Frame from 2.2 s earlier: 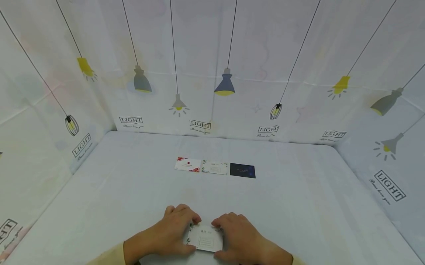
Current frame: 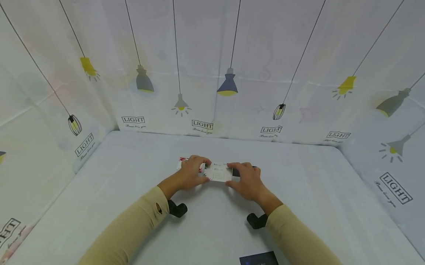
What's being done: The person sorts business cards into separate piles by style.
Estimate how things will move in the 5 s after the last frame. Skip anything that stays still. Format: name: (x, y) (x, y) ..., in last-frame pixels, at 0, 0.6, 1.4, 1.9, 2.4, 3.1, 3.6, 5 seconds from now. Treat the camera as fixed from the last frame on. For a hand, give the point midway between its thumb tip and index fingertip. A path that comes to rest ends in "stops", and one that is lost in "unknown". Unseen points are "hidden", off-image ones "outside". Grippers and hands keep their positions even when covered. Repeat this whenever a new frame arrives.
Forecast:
dark blue business card: (259, 260) (259, 260) (259, 260) (259, 260) (259, 260) (259, 260) (259, 260) (255, 250)
left hand: (216, 171) (216, 167) (217, 165) (216, 165) (217, 165) (232, 191) (251, 230) (250, 243)
right hand: (231, 173) (230, 170) (231, 169) (230, 168) (230, 166) (250, 187) (261, 229) (260, 233)

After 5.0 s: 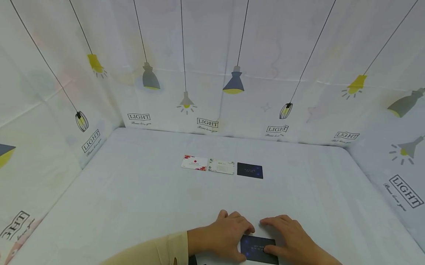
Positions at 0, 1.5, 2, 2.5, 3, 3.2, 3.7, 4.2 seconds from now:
dark blue business card: (259, 250) (260, 242) (258, 230) (259, 202) (259, 186) (257, 179) (253, 171) (251, 170)
left hand: (255, 243) (253, 234) (251, 223) (250, 198) (251, 183) (250, 176) (249, 168) (247, 167)
right hand: (264, 233) (266, 241) (267, 230) (270, 202) (270, 186) (269, 180) (266, 170) (262, 168)

